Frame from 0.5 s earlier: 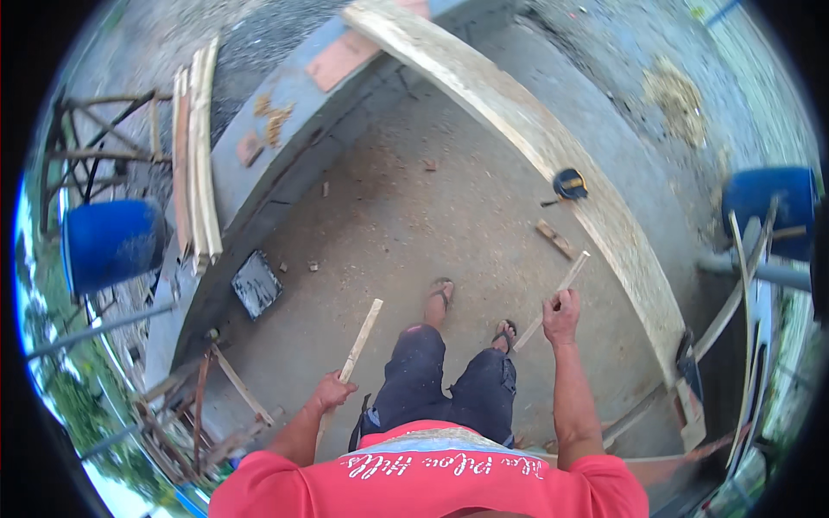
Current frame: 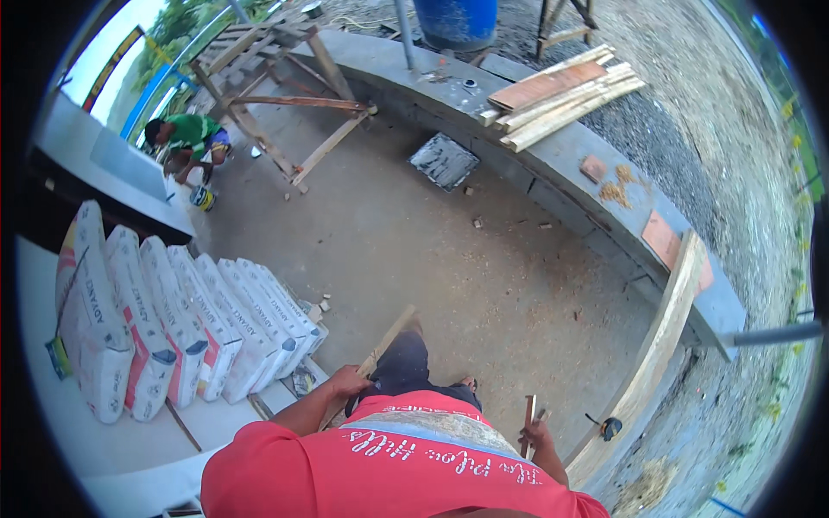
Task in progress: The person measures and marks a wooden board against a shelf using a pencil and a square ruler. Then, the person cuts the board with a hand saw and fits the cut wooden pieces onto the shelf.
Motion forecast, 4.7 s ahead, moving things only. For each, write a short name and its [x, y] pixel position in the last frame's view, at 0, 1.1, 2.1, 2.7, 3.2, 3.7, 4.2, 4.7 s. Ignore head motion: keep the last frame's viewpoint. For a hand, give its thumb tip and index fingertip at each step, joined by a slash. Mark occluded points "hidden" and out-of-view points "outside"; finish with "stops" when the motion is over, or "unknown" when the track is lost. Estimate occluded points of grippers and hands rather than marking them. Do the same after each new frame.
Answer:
pale wooden strip: [369, 363] [236, 257] [177, 249] [169, 262] [153, 291] [145, 275] [145, 256] [150, 255]
reddish-faced wooden strip: [527, 430] [301, 179] hidden [139, 255] [96, 305] [57, 306] stops
left hand: [374, 384]/[368, 381] [243, 256]/[247, 265] [180, 236]/[187, 243] [168, 250]/[175, 251] [150, 280]/[158, 278] [141, 272]/[145, 267] [139, 255]/[140, 256] [145, 252]/[145, 251]
right hand: [528, 431]/[529, 430] [293, 185]/[306, 183] [213, 179]/[215, 177] [138, 255]/[141, 256] [97, 299]/[96, 310] [58, 309]/[54, 309] stops

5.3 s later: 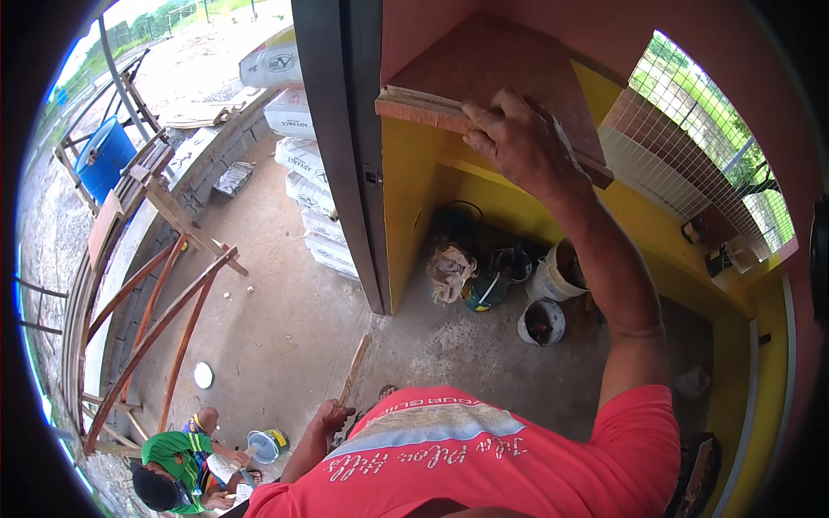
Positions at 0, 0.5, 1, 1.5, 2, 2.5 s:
pale wooden strip: [346, 390] [352, 392] [353, 387] [356, 387] [384, 390] [479, 436]
reddish-faced wooden strip: [492, 129] [491, 126] [493, 133] [477, 300] [506, 328] [515, 310]
left hand: [353, 416]/[347, 415] [349, 423]/[355, 420] [351, 417]/[357, 418] [355, 416]/[358, 413] [403, 417]/[403, 422] [502, 441]/[499, 449]
right hand: [481, 132]/[471, 106] [479, 128]/[464, 102] [475, 140]/[465, 112] [471, 305]/[470, 287] [507, 331]/[510, 326] [519, 315]/[516, 309]

